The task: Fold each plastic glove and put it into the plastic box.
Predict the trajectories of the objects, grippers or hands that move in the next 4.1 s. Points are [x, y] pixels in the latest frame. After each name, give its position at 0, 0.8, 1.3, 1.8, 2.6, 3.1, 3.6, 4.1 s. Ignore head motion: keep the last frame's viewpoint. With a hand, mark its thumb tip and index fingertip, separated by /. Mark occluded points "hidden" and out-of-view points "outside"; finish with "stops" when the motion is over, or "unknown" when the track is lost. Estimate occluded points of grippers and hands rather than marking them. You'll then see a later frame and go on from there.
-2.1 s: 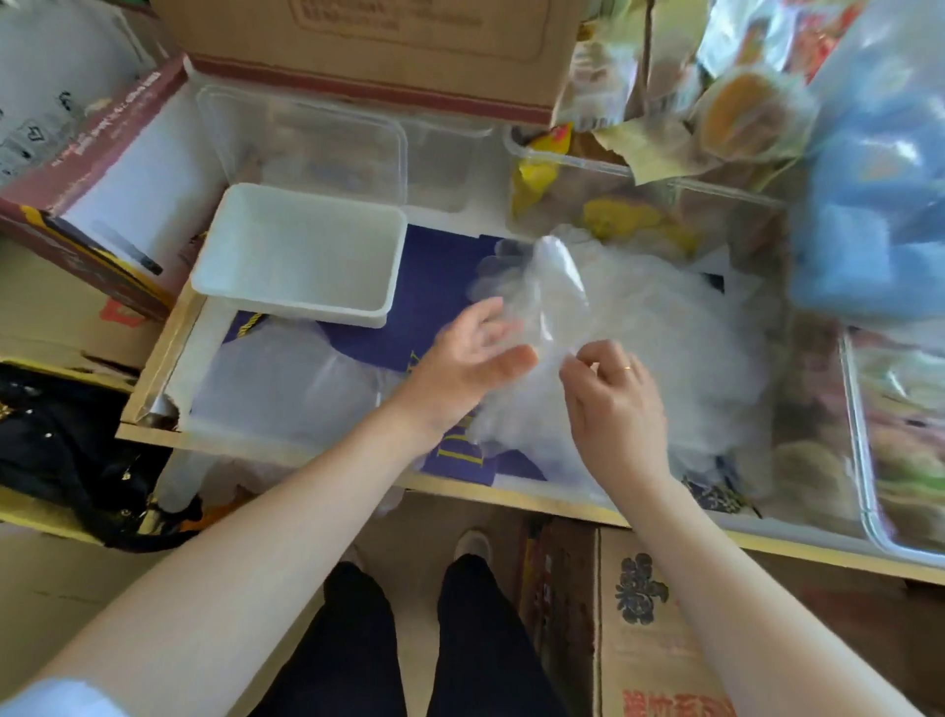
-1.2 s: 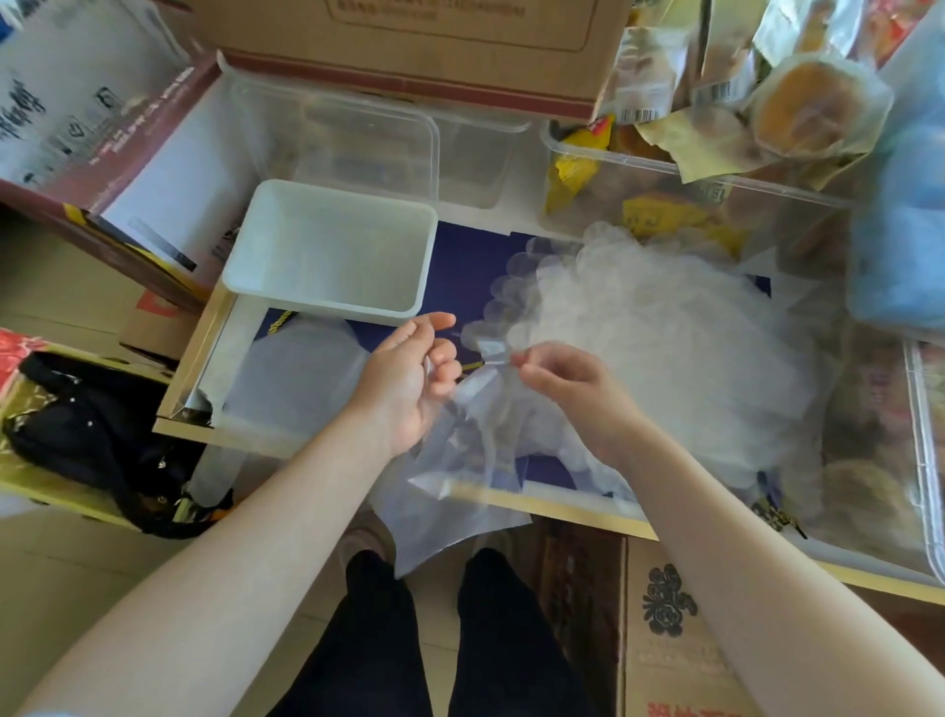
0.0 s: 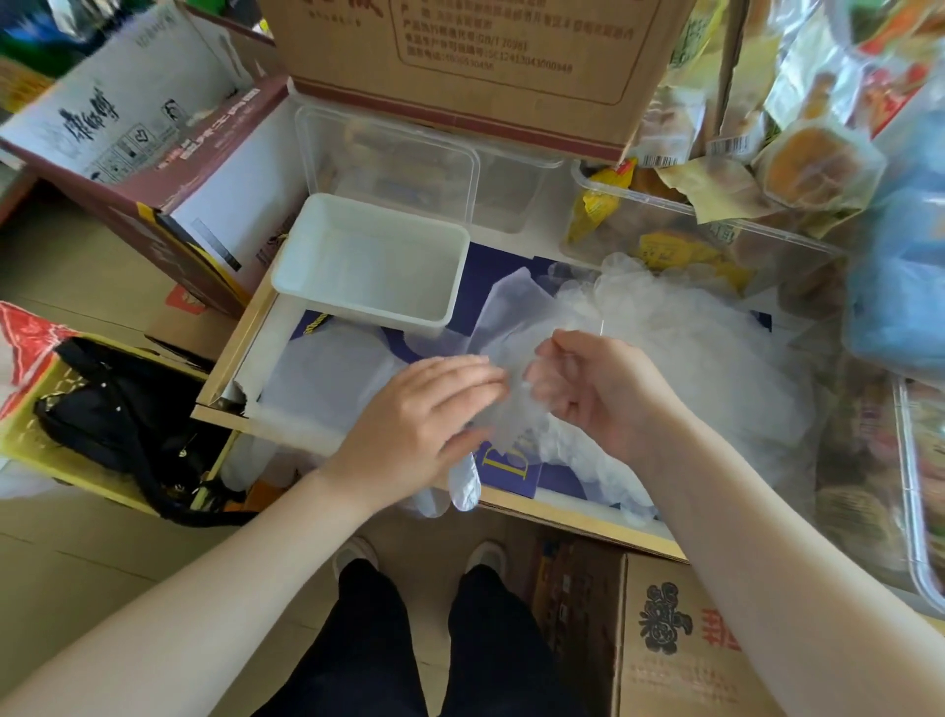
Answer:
clear plastic glove: [495, 370] [330, 435] [339, 425] [332, 428] [313, 425] [269, 452] [232, 390] [343, 342]
left hand: [499, 419]/[500, 369] [250, 396]/[243, 398] [261, 418]/[288, 442] [270, 440]/[291, 449] [232, 443]/[242, 445] [184, 425]/[202, 405] [193, 365]/[203, 378] [302, 305]/[320, 307]
right hand: [549, 336]/[541, 349] [362, 364]/[365, 368] [333, 377]/[348, 325] [351, 381]/[353, 341] [364, 373]/[392, 337] [272, 389]/[270, 331] [295, 314]/[304, 318] [364, 328]/[370, 319]

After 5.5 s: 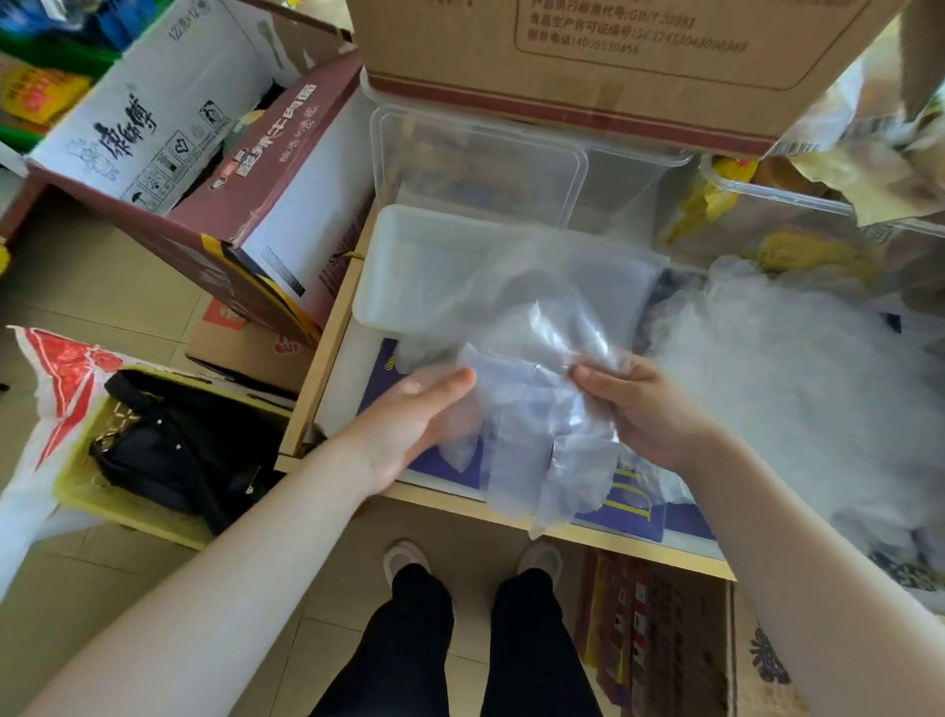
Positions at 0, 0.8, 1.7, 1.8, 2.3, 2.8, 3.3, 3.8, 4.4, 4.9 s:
clear plastic glove: [534, 370] [509, 430] [503, 382] [503, 394] [442, 370] [462, 280] [443, 289] [464, 288] [437, 286] [426, 287]
left hand: [477, 362]/[493, 361] [406, 366]/[424, 380] [459, 339]/[412, 275] [467, 350]/[443, 286] [420, 293]/[430, 308] [421, 261]/[403, 214] [420, 290]/[431, 271] [399, 293]/[403, 283] [388, 281]/[391, 264] [383, 312]/[374, 307]
right hand: [569, 374]/[562, 379] [606, 430]/[556, 430] [528, 376]/[552, 393] [523, 373]/[552, 392] [476, 344]/[481, 351] [534, 255]/[529, 254] [480, 297]/[473, 249] [526, 310]/[519, 316] [469, 304]/[465, 287] [447, 270]/[474, 258]

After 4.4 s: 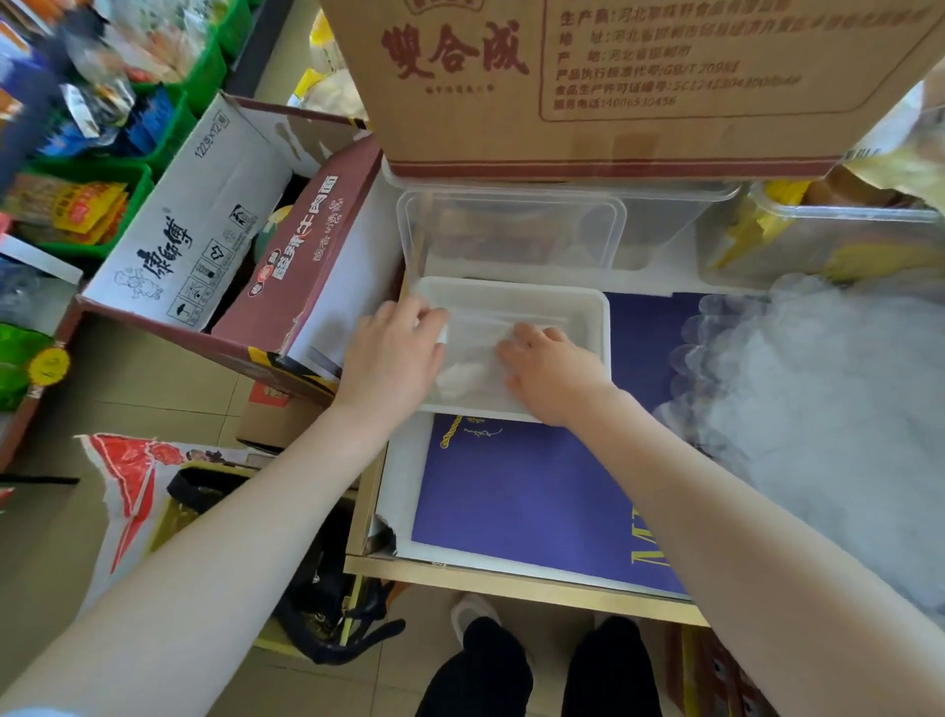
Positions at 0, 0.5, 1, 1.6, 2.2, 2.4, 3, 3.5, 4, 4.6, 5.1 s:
clear plastic glove: hidden hidden hidden hidden hidden hidden hidden [893, 457] [872, 465] [814, 515] [711, 547]
left hand: [431, 358]/[430, 339] [428, 388]/[418, 384] [462, 298]/[468, 272] [442, 328]/[444, 324] [482, 369]/[439, 319] [474, 365]/[431, 316] [729, 429]/[720, 427] [867, 389]/[884, 397] [747, 457]/[739, 338] [767, 422]/[818, 459] [619, 472]/[610, 448]
right hand: [514, 366]/[507, 347] [486, 333]/[511, 314] [488, 304]/[497, 288] [541, 330]/[535, 327] [521, 384]/[525, 344] [554, 390]/[554, 358] [805, 452]/[820, 447] outside [937, 424]/outside [924, 394]/[893, 336] [744, 423]/[714, 474]

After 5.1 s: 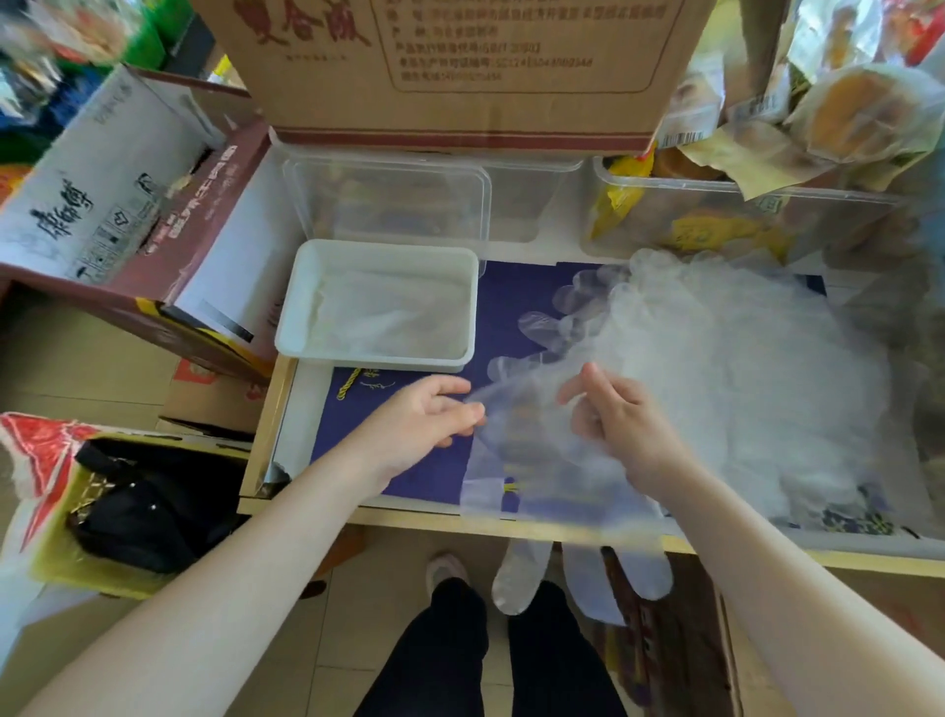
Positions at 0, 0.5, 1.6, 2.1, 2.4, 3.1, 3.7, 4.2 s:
clear plastic glove: [554, 466] [568, 484] [593, 458] [585, 439] [572, 431] [447, 388] [550, 505] [534, 465]
left hand: [479, 405]/[478, 388] [510, 388]/[518, 392] [603, 396]/[614, 404] [583, 365]/[593, 372] [578, 367]/[596, 366] [420, 289]/[439, 319] [555, 371]/[580, 385] [510, 440]/[523, 442]
right hand: [584, 361]/[559, 404] [605, 403]/[580, 424] [652, 426]/[631, 412] [662, 371]/[636, 388] [618, 390]/[583, 376] [690, 337]/[667, 340] [521, 403]/[546, 392] [554, 365]/[558, 363]

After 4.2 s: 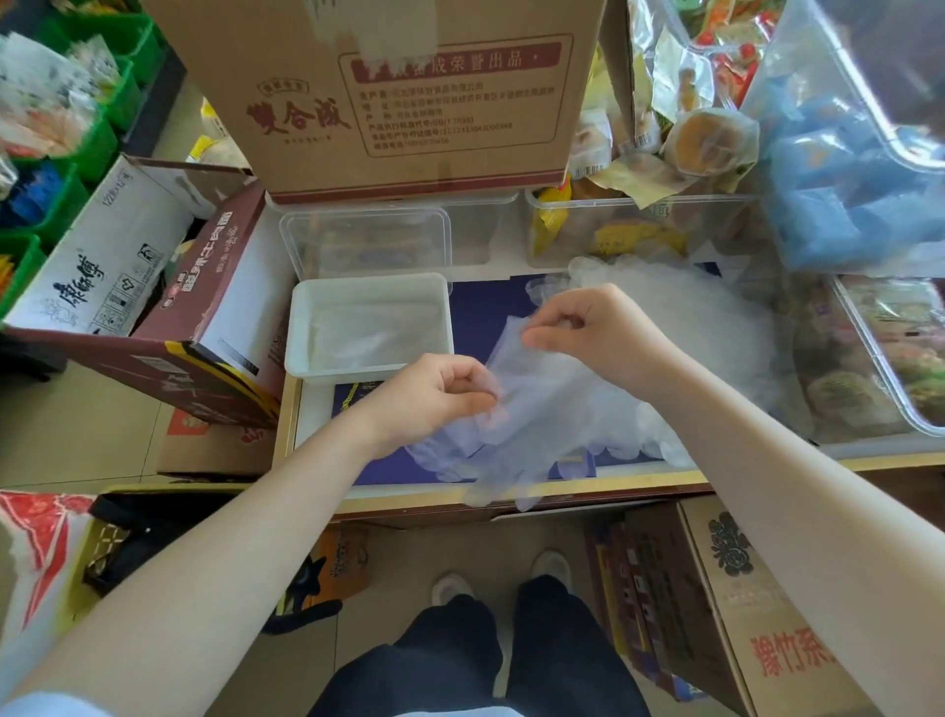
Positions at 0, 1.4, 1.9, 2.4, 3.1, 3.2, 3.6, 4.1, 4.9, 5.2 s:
clear plastic glove: [517, 414] [566, 409] [579, 421] [599, 407] [570, 397] [552, 394] [484, 375] [513, 390] [517, 372] [528, 360]
left hand: [496, 399]/[506, 398] [560, 330]/[556, 353] [585, 351]/[583, 368] [614, 339]/[623, 340] [569, 327]/[576, 328] [527, 317]/[540, 323] [429, 311]/[451, 318] [475, 320]/[492, 323] [487, 327]/[494, 318] [491, 305]/[497, 320]
right hand: [519, 336]/[522, 335] [665, 344]/[660, 354] [653, 348]/[653, 353] [661, 350]/[655, 345] [615, 293]/[618, 301] [623, 269]/[629, 276] [631, 253]/[630, 275] [533, 320]/[543, 340] [566, 309]/[559, 330] [563, 298]/[564, 315]

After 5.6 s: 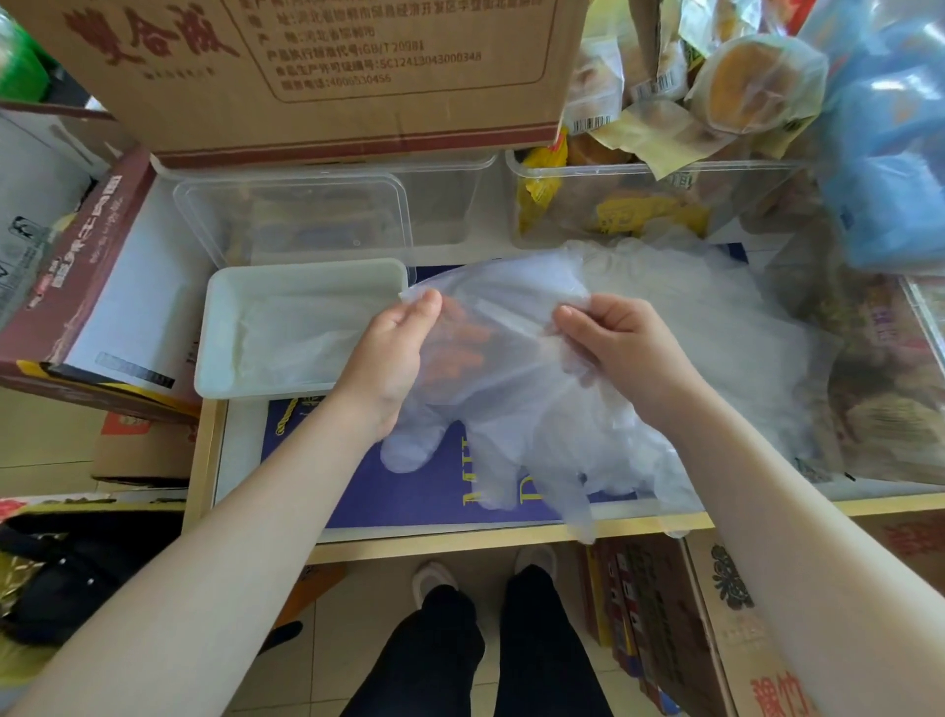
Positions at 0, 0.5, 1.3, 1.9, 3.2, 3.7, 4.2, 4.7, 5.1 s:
clear plastic glove: [502, 370] [531, 386] [540, 343] [533, 354] [500, 418] [508, 444] [377, 367] [323, 333] [319, 319]
left hand: [441, 294]/[467, 311] [462, 393]/[465, 391] [479, 359]/[480, 368] [450, 343]/[472, 345] [467, 321]/[441, 309] [481, 363]/[473, 315] [281, 292]/[319, 307] [256, 273]/[277, 294] [281, 276]/[293, 302]
right hand: [558, 309]/[549, 336] [576, 326]/[568, 335] [575, 359]/[575, 355] [580, 391]/[562, 387] [508, 382]/[515, 400] [498, 388]/[504, 403] [429, 346]/[421, 336] [389, 300]/[379, 282] [380, 328]/[355, 278]

